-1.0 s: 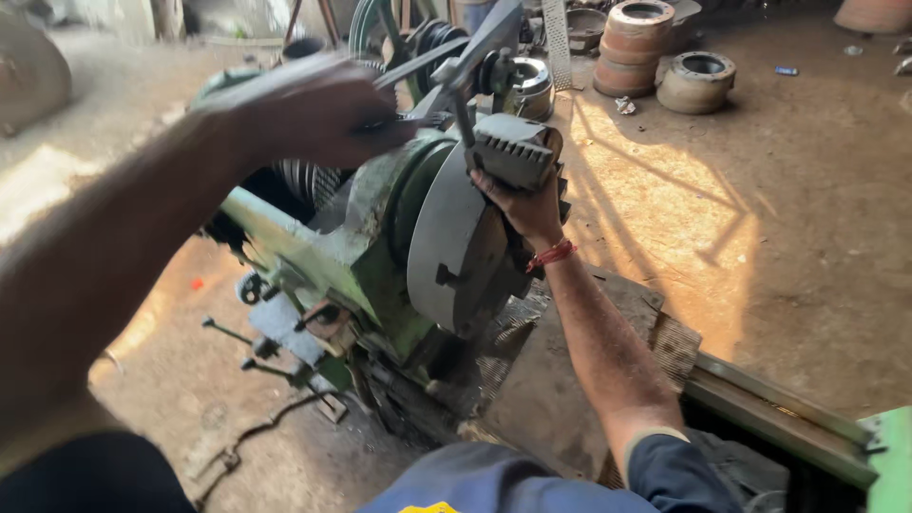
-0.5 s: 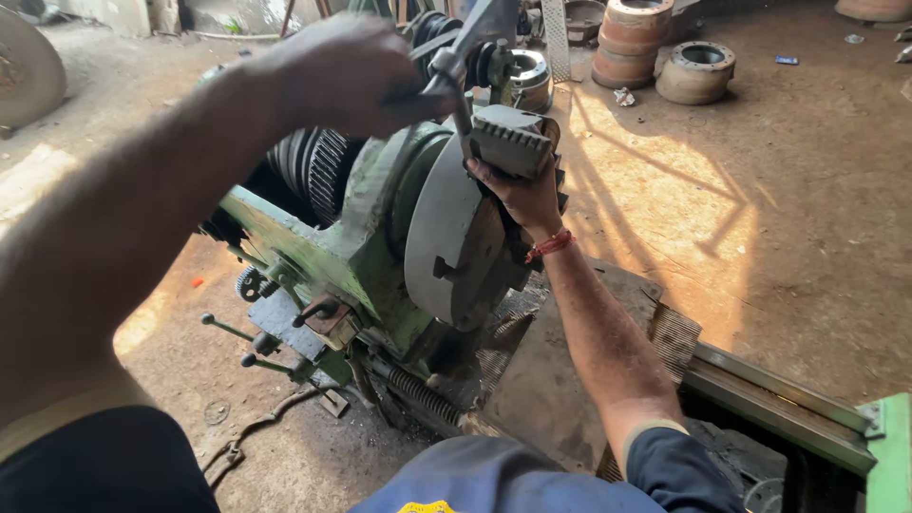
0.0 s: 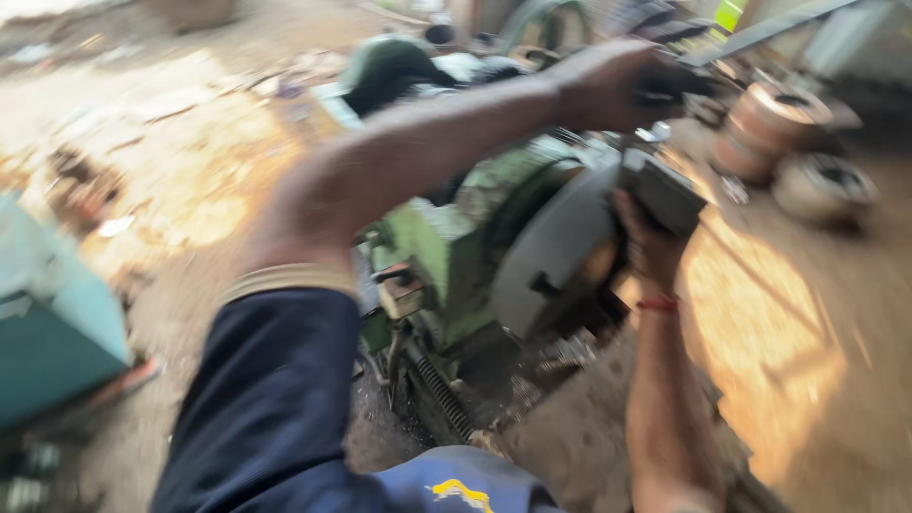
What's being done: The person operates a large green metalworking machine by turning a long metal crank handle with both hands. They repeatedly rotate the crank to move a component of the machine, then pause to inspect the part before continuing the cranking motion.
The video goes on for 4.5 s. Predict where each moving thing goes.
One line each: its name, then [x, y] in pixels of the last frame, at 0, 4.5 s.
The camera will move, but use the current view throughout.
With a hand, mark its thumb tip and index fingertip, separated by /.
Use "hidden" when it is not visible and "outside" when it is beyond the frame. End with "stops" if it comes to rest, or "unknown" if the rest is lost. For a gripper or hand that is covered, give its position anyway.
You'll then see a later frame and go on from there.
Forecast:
long T-handle chuck key: [658, 78] [631, 138]
toothed steel chuck jaw: [661, 194] [662, 175]
left hand: [675, 110]/[695, 91] [707, 28]/[715, 5]
right hand: [620, 197]/[641, 180] [642, 195]/[693, 164]

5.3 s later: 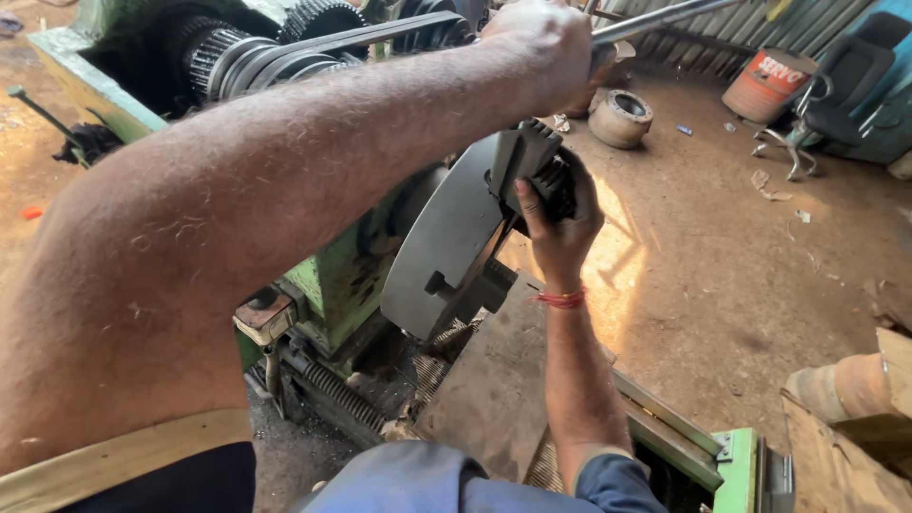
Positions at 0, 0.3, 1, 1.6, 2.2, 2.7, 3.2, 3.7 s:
long T-handle chuck key: [584, 43] [563, 73] [532, 70] [513, 64] [501, 73] [485, 80] [491, 100] [493, 101]
toothed steel chuck jaw: [530, 165] [527, 166] [529, 163] [525, 163] [511, 163] [521, 178] [531, 193] [536, 200]
left hand: [605, 65]/[562, 60] [601, 83]/[586, 68] [709, 94]/[665, 90] [613, 71]/[633, 48] [485, 77]/[418, 101] [579, 236]/[575, 209] [565, 41]/[538, 53] [431, 123]/[435, 115]
right hand: [525, 178]/[564, 145] [513, 180]/[558, 134] [511, 190]/[558, 130] [505, 195]/[557, 131] [493, 199]/[537, 150] [487, 213]/[510, 170] [513, 217]/[555, 164] [521, 222]/[564, 168]

